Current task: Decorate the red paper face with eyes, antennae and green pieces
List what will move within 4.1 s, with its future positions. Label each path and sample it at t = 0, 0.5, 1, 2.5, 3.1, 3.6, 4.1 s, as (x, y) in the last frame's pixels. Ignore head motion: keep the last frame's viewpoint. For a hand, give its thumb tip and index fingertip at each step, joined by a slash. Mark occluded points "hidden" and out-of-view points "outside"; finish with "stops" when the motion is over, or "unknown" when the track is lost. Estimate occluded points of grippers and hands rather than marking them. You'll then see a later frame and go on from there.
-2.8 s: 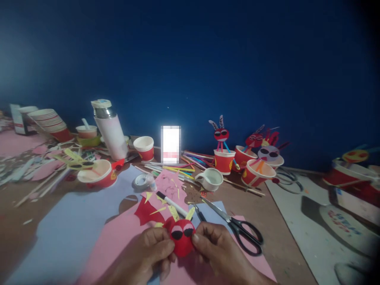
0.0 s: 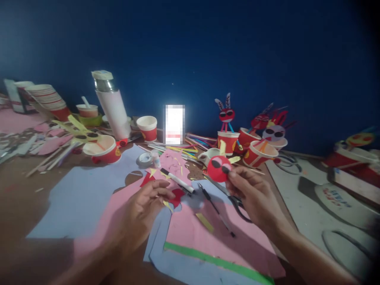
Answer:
red paper face with eyes and antennae: (219, 169) (186, 210) (174, 190) (184, 207) (189, 205) (190, 205) (197, 191)
short yellow-green paper strip: hidden hidden hidden hidden (161, 204) (154, 209) (154, 209)
left hand: (166, 196)/(168, 186) (183, 213)/(180, 215) (169, 193)/(160, 203) (177, 209)/(174, 223) (153, 199)/(154, 204) (152, 175)/(153, 178) (146, 178)/(150, 181)
right hand: (229, 172)/(232, 181) (198, 212)/(205, 222) (216, 185)/(213, 184) (193, 201)/(200, 214) (199, 201)/(207, 213) (199, 201)/(207, 213) (205, 188)/(212, 202)

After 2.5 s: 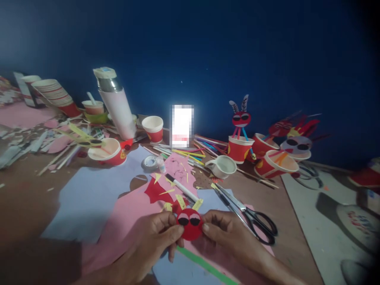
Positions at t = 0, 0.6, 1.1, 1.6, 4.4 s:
red paper face with eyes and antennae: (189, 224) (195, 225) (196, 224) (203, 211) (200, 221)
short yellow-green paper strip: hidden (165, 212) (158, 218) stops
left hand: (182, 225)/(178, 239) (157, 214)/(158, 218) (157, 182)/(157, 184) (150, 187)/(155, 189) (133, 235)/(140, 228)
right hand: (200, 223)/(206, 235) (206, 222)/(214, 236) (206, 222)/(213, 234) (214, 210)/(220, 224) (212, 220)/(218, 233)

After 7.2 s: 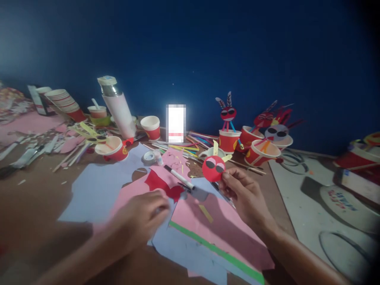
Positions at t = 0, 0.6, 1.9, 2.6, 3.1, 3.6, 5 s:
red paper face with eyes and antennae: (213, 169) (203, 176) (189, 213) stops
long yellow-green paper strip: (205, 213) hidden (187, 227) (187, 220) (188, 215) (192, 203) (193, 206)
right hand: (223, 173)/(223, 181) (212, 180)/(215, 188) (190, 220)/(192, 230) (192, 216)/(195, 225) (191, 212)/(194, 220) (195, 198)/(198, 206) (195, 204)/(200, 214)

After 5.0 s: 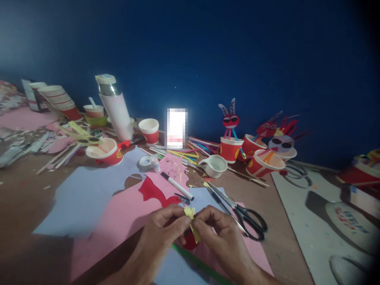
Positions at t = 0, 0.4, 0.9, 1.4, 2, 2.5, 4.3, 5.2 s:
black-handled scissors: (239, 211) (239, 211) (239, 211) (239, 211) (239, 211) (239, 211) (235, 218) (208, 231)
long yellow-green paper strip: (192, 224) (188, 217) (186, 215) (186, 217) (185, 218) (185, 219) (179, 219) (182, 220)
left hand: (192, 219)/(192, 227) (186, 211)/(185, 220) (188, 210)/(185, 216) (184, 208)/(180, 217) (183, 208)/(180, 219) (183, 212)/(181, 219) (174, 208)/(175, 213) (176, 208)/(177, 212)
right hand: (195, 221)/(200, 234) (194, 214)/(193, 228) (187, 225)/(198, 233) (194, 213)/(198, 234) (190, 220)/(199, 235) (191, 222)/(198, 236) (242, 245)/(219, 206) (215, 256)/(198, 234)

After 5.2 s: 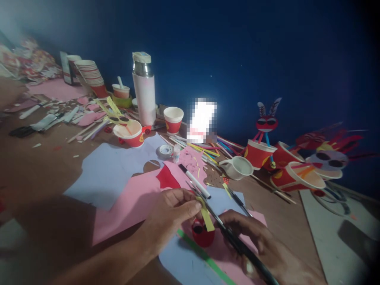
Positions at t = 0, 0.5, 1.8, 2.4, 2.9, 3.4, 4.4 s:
black-handled scissors: (229, 234) (230, 233) (235, 236) (270, 220) (257, 205) (255, 205) (259, 201)
long yellow-green paper strip: (206, 217) (206, 217) (205, 226) (202, 223) (162, 237) (186, 230) (215, 220)
left hand: (200, 204)/(201, 208) (201, 204)/(201, 211) (202, 209)/(201, 215) (198, 208)/(197, 213) (174, 218)/(162, 228) (188, 218)/(183, 224) (207, 203)/(205, 214)
right hand: (236, 262)/(218, 234) (232, 265)/(216, 228) (235, 268)/(219, 231) (264, 225)/(251, 202) (272, 213)/(256, 203) (271, 206)/(257, 202) (225, 228)/(231, 237)

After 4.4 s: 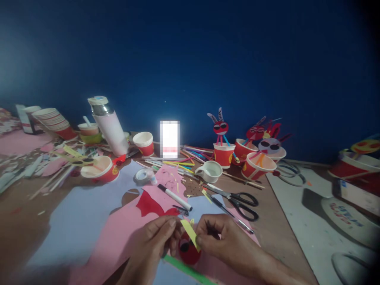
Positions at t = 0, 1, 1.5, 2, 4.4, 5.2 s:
red paper face with eyes and antennae: (189, 249) (189, 249) (189, 245) (188, 248) (186, 215) (185, 239)
long yellow-green paper strip: (190, 234) (181, 237) (158, 232) (150, 230) hidden (181, 258)
left hand: (179, 219)/(182, 230) (181, 235)/(177, 243) (163, 233)/(152, 243) (154, 231)/(147, 247) unknown
right hand: (200, 237)/(205, 245) (197, 243)/(196, 254) (194, 251)/(188, 237) (192, 245)/(187, 238) (205, 203)/(199, 214) (201, 238)/(194, 239)

